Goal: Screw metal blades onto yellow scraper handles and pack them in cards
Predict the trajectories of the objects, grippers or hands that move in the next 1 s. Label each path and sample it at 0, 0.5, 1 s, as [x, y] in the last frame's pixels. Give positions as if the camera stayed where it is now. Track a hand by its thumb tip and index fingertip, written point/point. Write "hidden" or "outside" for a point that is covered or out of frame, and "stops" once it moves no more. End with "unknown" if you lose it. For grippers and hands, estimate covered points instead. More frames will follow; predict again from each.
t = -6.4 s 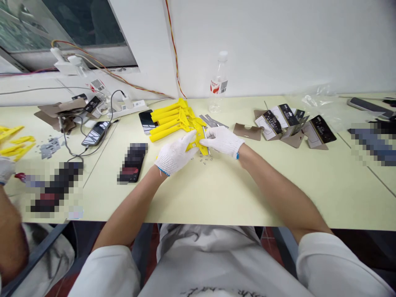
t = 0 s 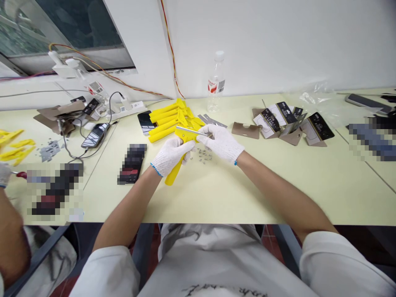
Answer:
right hand: [196, 138]/[197, 138] [196, 140]/[199, 141] [207, 127]/[214, 131]

